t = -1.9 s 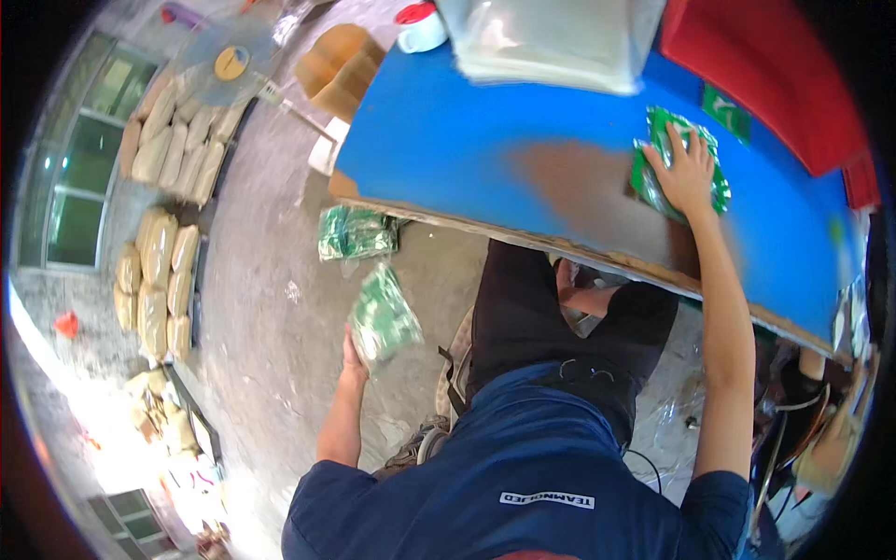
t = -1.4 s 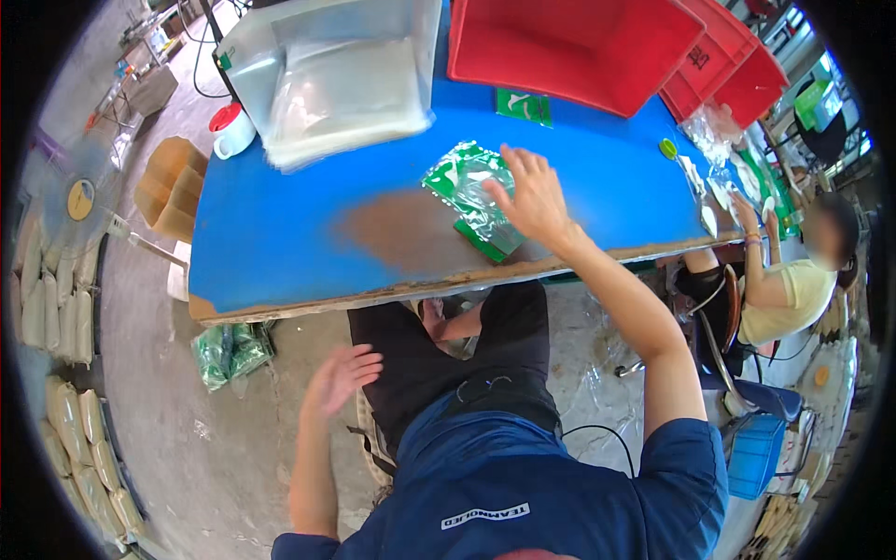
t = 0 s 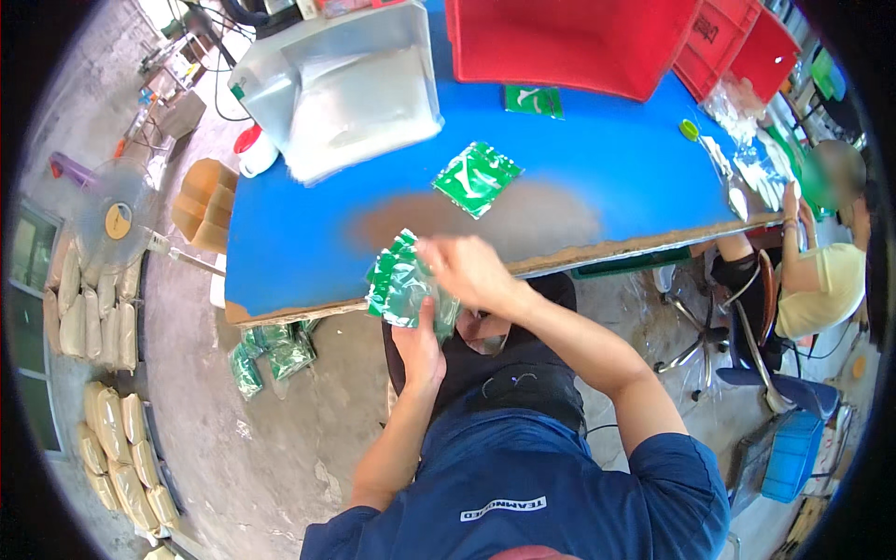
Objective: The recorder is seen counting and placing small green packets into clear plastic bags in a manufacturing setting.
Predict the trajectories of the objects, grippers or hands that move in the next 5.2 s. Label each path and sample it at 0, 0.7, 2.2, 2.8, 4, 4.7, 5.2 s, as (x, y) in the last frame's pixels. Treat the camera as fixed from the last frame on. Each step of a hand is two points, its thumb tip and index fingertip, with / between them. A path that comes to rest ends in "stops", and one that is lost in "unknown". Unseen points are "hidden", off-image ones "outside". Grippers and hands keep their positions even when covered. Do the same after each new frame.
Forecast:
stack of green packets: (409, 287) (394, 286) (429, 299) (435, 225) (401, 146) (410, 99) (423, 95)
left hand: (421, 298)/(409, 282) (402, 309)/(411, 289) (416, 328)/(419, 296) (427, 235)/(412, 198) (390, 178)/(381, 153) (384, 97)/(390, 83) (370, 147)/(378, 135)
right hand: (420, 251)/(434, 250) (444, 261)/(436, 271) (454, 278)/(448, 278) (438, 231)/(447, 194) (442, 213)/(459, 180) (443, 214)/(450, 200) (413, 240)/(406, 228)

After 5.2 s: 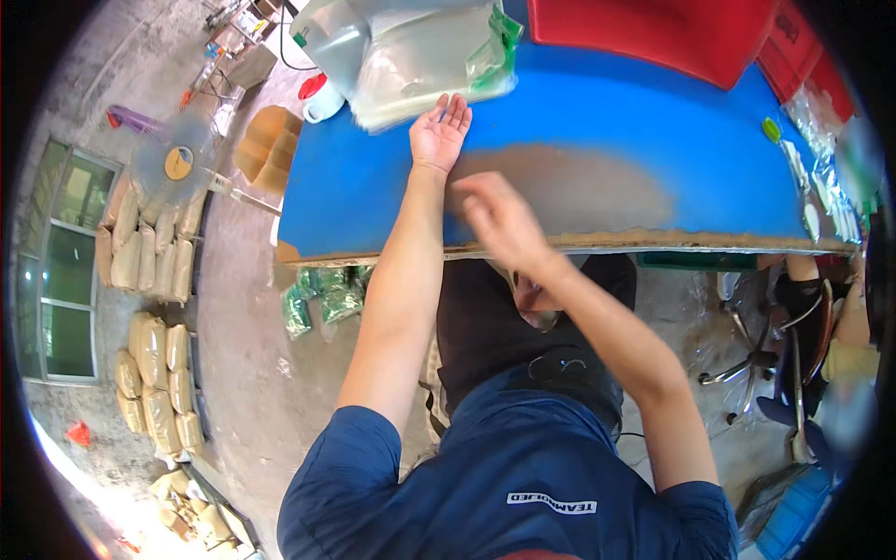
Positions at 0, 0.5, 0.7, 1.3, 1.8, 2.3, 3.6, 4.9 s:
white floral mug: (323, 101) (323, 101) (323, 101) (323, 101) (323, 101) (323, 101) (323, 101) (398, 175)
red mug lid: (312, 85) (312, 85) (312, 85) (312, 85) (312, 85) (312, 85) (312, 85) (381, 149)
left hand: (442, 105)/(450, 94) (447, 99)/(467, 93) (451, 98)/(471, 93) (454, 98)/(474, 93) (454, 105)/(473, 99) (460, 105)/(476, 102) (304, 125)/(312, 127) (334, 179)/(342, 208)
right hand: (475, 202)/(470, 188) (438, 266)/(420, 250) (443, 266)/(423, 249) (434, 281)/(420, 262) (490, 175)/(518, 204) (534, 167)/(540, 187) (512, 173)/(526, 189) (432, 191)/(449, 93)

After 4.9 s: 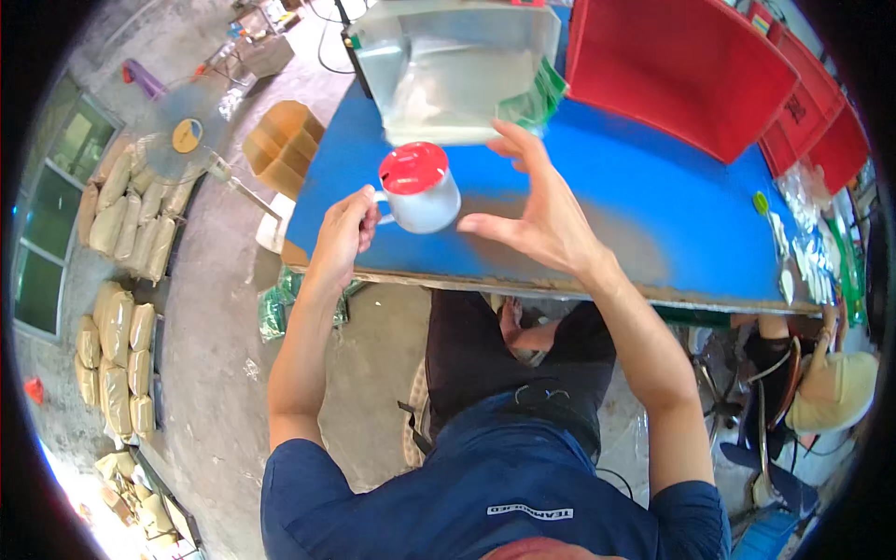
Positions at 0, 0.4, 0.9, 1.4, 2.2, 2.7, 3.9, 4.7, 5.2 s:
white floral mug: (423, 196) (499, 274) (548, 351) (588, 378) (597, 380) (575, 371) (513, 313) (337, 120) (373, 104)
red mug lid: (413, 168) (513, 255) (657, 234) (653, 243) (653, 240) (641, 247) (524, 303) (330, 101) (365, 88)
left hand: (363, 188)/(365, 220) (451, 251)/(437, 287) (458, 368)/(419, 358) (386, 499)/(370, 425) (445, 530)/(372, 456) (445, 468)/(403, 410) (474, 302)/(463, 331) (308, 123)/(320, 139) (351, 105)/(366, 117)
right hand: (471, 221)/(503, 131) (503, 297)/(520, 184) (709, 226)/(647, 194) (705, 250)/(644, 206) (698, 261)/(634, 207) (687, 260)/(632, 208) (523, 362)/(535, 250) (569, 254)/(578, 241) (584, 252)/(591, 241)

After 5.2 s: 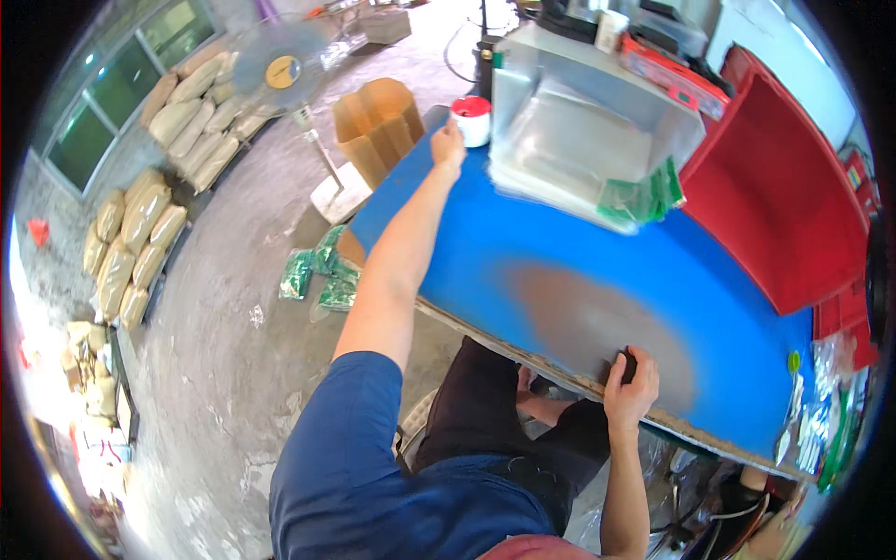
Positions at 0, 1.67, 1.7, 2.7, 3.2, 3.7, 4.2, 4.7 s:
white floral mug: (472, 126) (452, 125) stops
left hand: (448, 116)/(458, 133) (679, 538)/(687, 525) (686, 540)/(694, 527) outside outside unknown
right hand: (620, 356)/(631, 348) (637, 340)/(642, 332) (637, 340)/(642, 332) (601, 345)/(608, 344) (607, 347)/(613, 345) (613, 349)/(619, 346) (621, 346)/(627, 341) (621, 345)/(626, 338)

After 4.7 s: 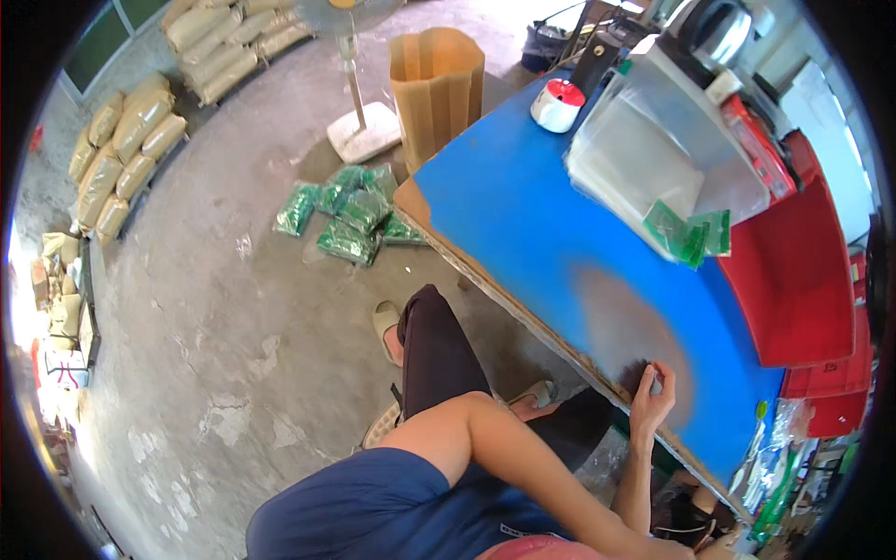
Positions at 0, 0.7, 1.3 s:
right hand: (651, 367)/(656, 361) (437, 154)/(452, 158) (438, 168)/(453, 174)

